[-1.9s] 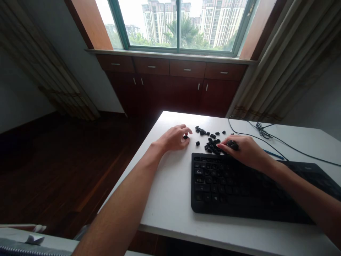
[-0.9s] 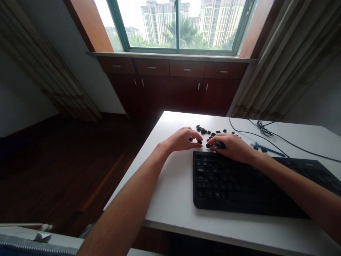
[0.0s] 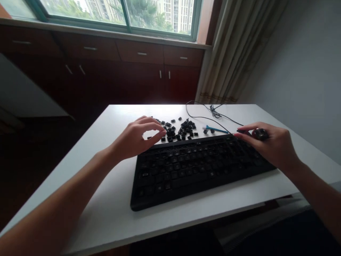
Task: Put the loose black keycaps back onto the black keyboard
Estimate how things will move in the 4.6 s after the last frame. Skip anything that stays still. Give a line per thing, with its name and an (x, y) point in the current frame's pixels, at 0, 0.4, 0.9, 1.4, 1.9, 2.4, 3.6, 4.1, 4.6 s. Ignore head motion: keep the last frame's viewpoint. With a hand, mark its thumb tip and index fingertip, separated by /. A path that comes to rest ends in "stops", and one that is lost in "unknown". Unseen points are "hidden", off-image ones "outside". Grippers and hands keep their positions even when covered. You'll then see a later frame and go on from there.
black keycap: (237, 135) (264, 145) (262, 151) hidden hidden hidden hidden hidden hidden
left hand: (164, 135)/(166, 134) (236, 157)/(236, 155) (262, 177)/(258, 169) (258, 175)/(258, 169) (257, 173)/(256, 169) (257, 174)/(256, 170) (236, 158)/(233, 152) (163, 135)/(167, 133) (163, 132)/(165, 128)
right hand: (239, 134)/(240, 129) (268, 149)/(266, 143) (270, 157)/(263, 151) (266, 153)/(262, 146) (265, 153)/(256, 150) (273, 144)/(275, 145) (250, 127)/(251, 140) (203, 133)/(198, 131) (193, 131)/(190, 129)

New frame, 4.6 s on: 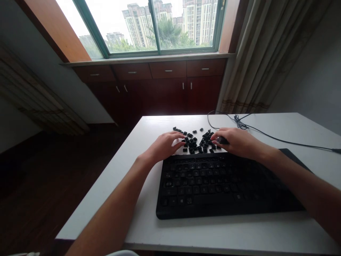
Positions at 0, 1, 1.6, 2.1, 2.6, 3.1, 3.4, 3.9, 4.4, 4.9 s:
black keycap: hidden hidden (179, 128) (169, 123) (172, 122) (183, 130) (181, 129) (190, 135) (202, 147) (206, 150)
left hand: (186, 143)/(187, 139) (186, 141)/(190, 139) (179, 128)/(181, 127) (166, 121)/(170, 121) (170, 122)/(173, 119) (182, 128)/(184, 126) (179, 128)/(182, 125) (188, 134)/(191, 131) (201, 145)/(204, 142) (204, 147)/(207, 145)
right hand: (216, 144)/(212, 141) (187, 143)/(193, 141) (190, 144)/(192, 141) (190, 144)/(192, 141) (191, 133)/(193, 132) (227, 142)/(227, 140) (231, 145)/(231, 142) (240, 142)/(239, 140) (240, 143)/(240, 140) (243, 140)/(245, 138)

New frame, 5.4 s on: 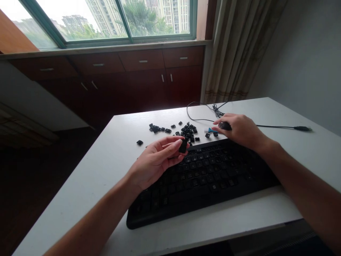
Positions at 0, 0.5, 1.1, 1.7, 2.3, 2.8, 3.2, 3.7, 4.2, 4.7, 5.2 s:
black keycap: (183, 146) (187, 147) (180, 140) (189, 152) hidden hidden hidden hidden hidden hidden hidden
left hand: (181, 143)/(185, 140) (187, 147)/(188, 141) (179, 140)/(182, 134) (192, 159)/(193, 148) (192, 174)/(205, 167) (192, 179)/(202, 178) (195, 180)/(205, 181) (194, 176)/(200, 172) (175, 147)/(177, 146) (174, 147)/(175, 148) (196, 184)/(199, 177)
right hand: (213, 129)/(215, 126) (191, 156)/(196, 145) (202, 138)/(203, 133) (216, 129)/(218, 126) (218, 128)/(219, 127) (219, 127)/(219, 125) (219, 126)/(219, 125) (213, 124)/(223, 129) (192, 149)/(218, 172) (185, 152)/(214, 182) (226, 109)/(229, 113)

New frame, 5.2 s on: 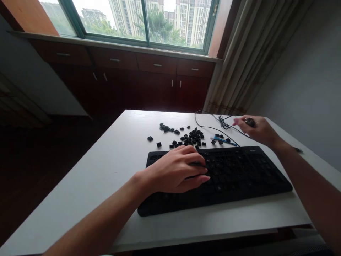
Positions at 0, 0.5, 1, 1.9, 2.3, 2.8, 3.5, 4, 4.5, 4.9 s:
black keycap: hidden hidden hidden hidden hidden hidden hidden hidden (230, 131) (231, 140)
left hand: (206, 180)/(207, 176) (203, 180)/(206, 177) (204, 182)/(208, 175) (204, 183)/(207, 177) (204, 184)/(206, 178) (204, 183)/(206, 177) (204, 182)/(207, 177) (203, 180)/(208, 177) (204, 178)/(210, 174) (202, 169)/(210, 164)
right hand: (234, 121)/(235, 124) (224, 142)/(219, 139) (234, 139)/(228, 137) (230, 138)/(229, 139) (230, 140)/(227, 139) (233, 142)/(230, 139) (232, 140)/(231, 139) (229, 137)/(232, 136) (233, 133)/(230, 128) (232, 144)/(231, 138)

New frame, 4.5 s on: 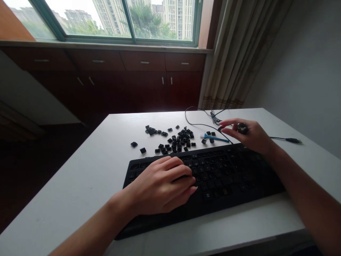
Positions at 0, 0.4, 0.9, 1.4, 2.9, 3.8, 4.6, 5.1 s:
black keycap: (220, 129) (219, 141) (199, 155) (200, 161) hidden hidden hidden hidden
left hand: (190, 187)/(197, 182) (187, 177)/(196, 170) (188, 170)/(194, 156) (186, 168)/(196, 161) (251, 168)/(247, 162) (222, 163)/(217, 161) (174, 164)/(175, 166) (174, 164)/(175, 166)
right hand: (223, 131)/(220, 126) (220, 145)/(219, 138) (204, 162)/(198, 150) (199, 171)/(200, 159) (258, 163)/(253, 157) (256, 164)/(247, 156) (271, 116)/(293, 141) (274, 116)/(292, 140)

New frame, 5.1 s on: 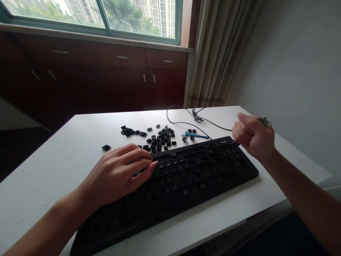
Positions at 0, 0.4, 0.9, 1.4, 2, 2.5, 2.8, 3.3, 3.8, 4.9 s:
black keycap: hidden hidden hidden hidden (169, 137) (156, 151) (157, 152) (157, 153) (158, 150) hidden
black keycap: hidden hidden hidden hidden (177, 144) (169, 158) (176, 147) (176, 143) (188, 132) (192, 160)
left hand: (151, 166)/(153, 168) (154, 168)/(154, 171) (157, 169)/(153, 174) (157, 168)/(152, 173) (155, 157)/(158, 139) (157, 159)/(161, 147) (158, 160)/(159, 147) (159, 161)/(158, 151) (159, 156)/(161, 150) (165, 167)/(167, 157)
right hand: (241, 112)/(257, 133) (200, 132)/(195, 131) (196, 134)/(194, 135) (189, 132)/(189, 132) (175, 138)/(170, 141) (165, 151)/(164, 154) (174, 142)/(167, 143) (176, 139)/(170, 136) (187, 129)/(186, 128) (204, 165)/(195, 165)

